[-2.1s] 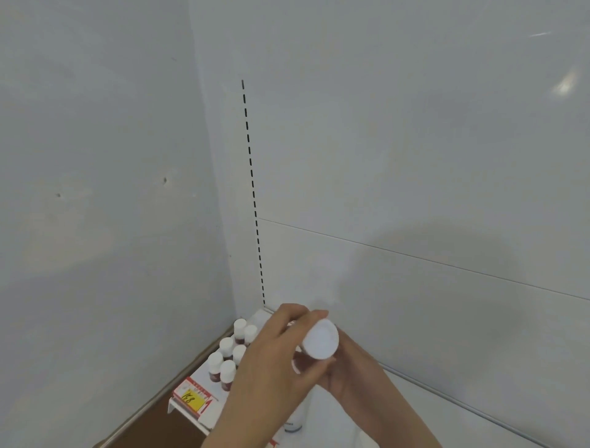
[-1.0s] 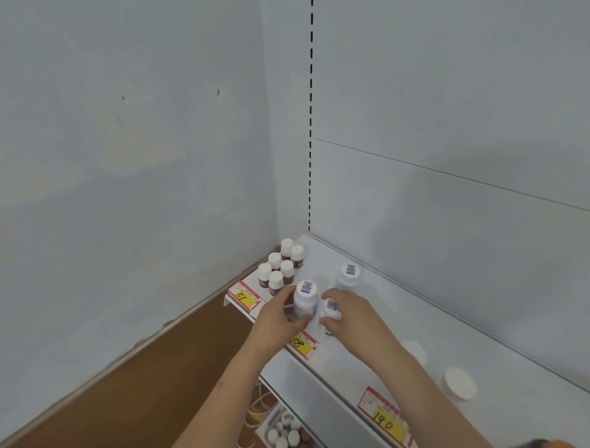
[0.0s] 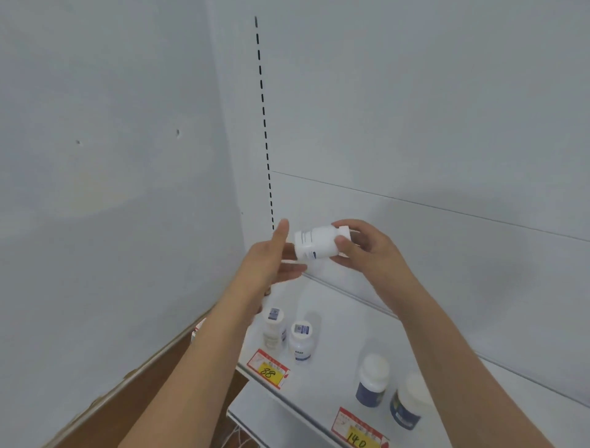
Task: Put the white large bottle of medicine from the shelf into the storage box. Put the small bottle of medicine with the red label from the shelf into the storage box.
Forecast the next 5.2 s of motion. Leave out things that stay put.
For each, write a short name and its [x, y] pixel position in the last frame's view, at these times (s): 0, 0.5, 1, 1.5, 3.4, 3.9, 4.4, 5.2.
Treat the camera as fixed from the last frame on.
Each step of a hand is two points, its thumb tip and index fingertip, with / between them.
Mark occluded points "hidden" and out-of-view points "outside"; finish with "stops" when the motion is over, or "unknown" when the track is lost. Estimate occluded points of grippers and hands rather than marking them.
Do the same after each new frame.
large white medicine bottle: [321, 243] [344, 240] [345, 252] [332, 266] outside outside outside hidden
left hand: [287, 221]/[301, 247] [337, 248]/[333, 226] [332, 253]/[334, 242] [318, 280]/[315, 260] unknown
right hand: [337, 240]/[333, 230] [368, 227]/[356, 226] [365, 245]/[360, 234] [338, 267]/[342, 242] outside outside [158, 323]/[173, 291] [247, 315]/[250, 305]

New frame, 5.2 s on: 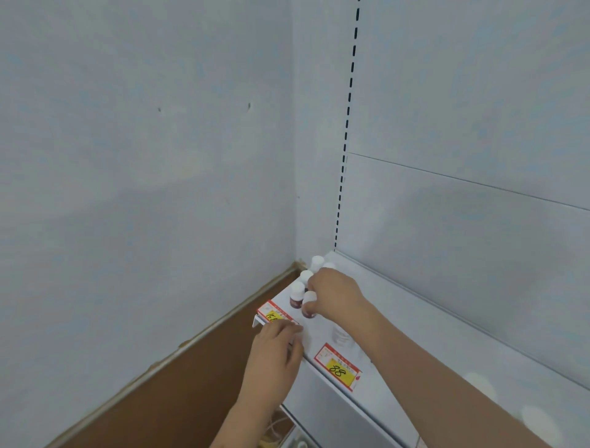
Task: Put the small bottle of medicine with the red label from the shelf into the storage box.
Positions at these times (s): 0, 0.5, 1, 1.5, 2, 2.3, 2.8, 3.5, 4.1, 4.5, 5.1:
small red-label medicine bottle: [310, 304] [324, 267] [343, 283] [338, 293] [326, 298] [311, 297] [311, 305] [313, 310] stops
small red-label medicine bottle: [297, 295] [297, 295] [297, 295] [297, 295] [297, 295] [297, 295] [297, 295] [293, 288] [305, 288] [312, 293] [309, 296]
left hand: [298, 333]/[305, 325] [306, 254]/[324, 277] [324, 273]/[338, 277] [338, 303]/[331, 279] [302, 324]/[294, 305] [295, 339]/[285, 317] [290, 340]/[285, 317] [276, 316]/[283, 309] [304, 291]/[305, 277] [303, 301]/[306, 287] [303, 305]/[298, 281]
right hand: [314, 307]/[317, 296] [331, 272]/[324, 253] [351, 287]/[344, 267] [351, 278]/[340, 270] [318, 299]/[322, 285] [308, 298]/[308, 284] [304, 299]/[308, 288] [294, 293]/[295, 277] [315, 279]/[313, 270] [319, 288]/[313, 274] [325, 290]/[316, 280]

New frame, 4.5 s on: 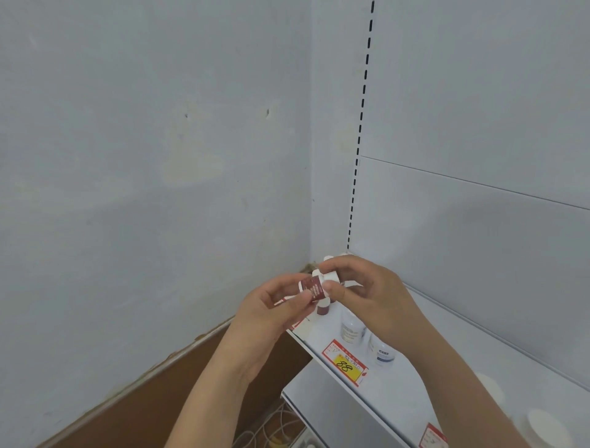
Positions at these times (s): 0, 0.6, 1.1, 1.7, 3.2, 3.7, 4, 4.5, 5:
small red-label medicine bottle: [323, 307] [323, 307] [323, 307] [323, 307] [337, 313] [331, 301] stops
small red-label medicine bottle: [319, 285] [316, 288] [304, 279] [307, 291] stops
small red-label medicine bottle: [330, 290] [330, 290] [330, 290] [330, 290] hidden [333, 287] [337, 281] [323, 257] [324, 264]
left hand: [310, 291]/[314, 279] [310, 296]/[306, 273] [305, 320]/[287, 294] [304, 319]/[285, 292] [304, 319]/[288, 293] [304, 317]/[288, 294] [305, 311]/[291, 284] [310, 249]/[321, 259] [321, 260]/[327, 257]
right hand: [326, 280]/[320, 267] [332, 283]/[324, 274] [304, 276]/[300, 268] [325, 269]/[321, 267] [328, 306]/[335, 298] [332, 282]/[334, 278] [341, 274]/[341, 271] [327, 254]/[318, 248] [337, 259]/[329, 248]

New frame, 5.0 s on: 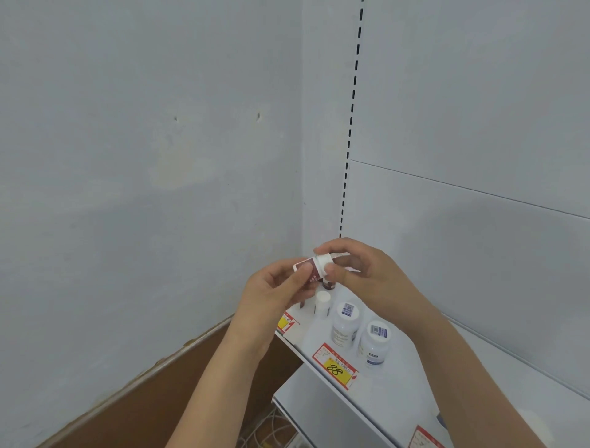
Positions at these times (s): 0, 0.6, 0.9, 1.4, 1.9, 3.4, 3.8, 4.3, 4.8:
small red-label medicine bottle: [313, 268] [314, 271] [334, 271] [328, 278] hidden hidden [324, 290] stops
small red-label medicine bottle: [309, 284] [309, 284] [309, 284] [309, 284] [307, 282] [305, 274] [314, 264] [313, 272] [310, 285]
left hand: [310, 264]/[316, 261] [316, 287]/[308, 267] [303, 312]/[280, 286] [301, 322]/[276, 293] [300, 323]/[276, 294] [304, 276]/[304, 261] [301, 287]/[294, 264] [300, 321]/[285, 293] [301, 321]/[285, 292]
right hand: [327, 262]/[318, 252] [324, 263]/[323, 255] [340, 271]/[336, 262] [329, 283]/[334, 281] [313, 277]/[303, 270] [327, 271]/[312, 257] [328, 255]/[321, 250] [316, 274]/[313, 264] [312, 276]/[309, 270]

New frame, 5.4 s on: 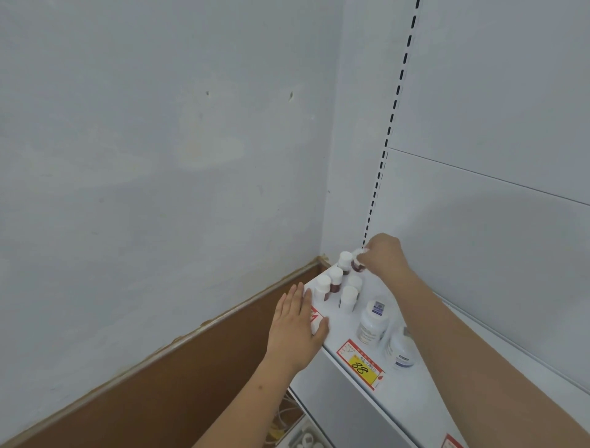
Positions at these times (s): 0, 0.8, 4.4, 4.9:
left hand: [326, 313]/[309, 284] [366, 271]/[362, 247] [296, 298]/[286, 277] [319, 314]/[301, 304]
right hand: [365, 262]/[371, 264] [385, 253]/[373, 250] [308, 219]/[315, 203] [353, 264]/[348, 252]

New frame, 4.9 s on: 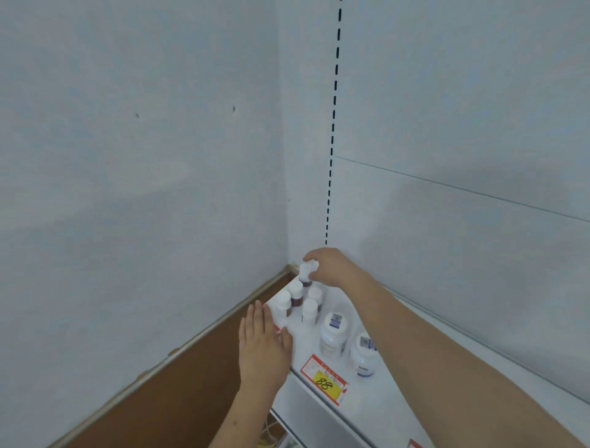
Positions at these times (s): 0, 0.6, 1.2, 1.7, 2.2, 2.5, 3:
small red-label medicine bottle: [307, 272] [312, 279] [311, 232] [345, 247] [362, 263] [314, 295] outside
left hand: [282, 332]/[266, 322] [287, 341]/[272, 334] [292, 232]/[314, 245] [330, 246]/[355, 264] [346, 260]/[367, 276] [266, 310]/[284, 324] outside
right hand: [313, 276]/[308, 263] [310, 279]/[311, 273] [319, 217]/[312, 212] [352, 248]/[345, 228] [370, 250]/[360, 247] [312, 291]/[314, 284] outside/[260, 447]

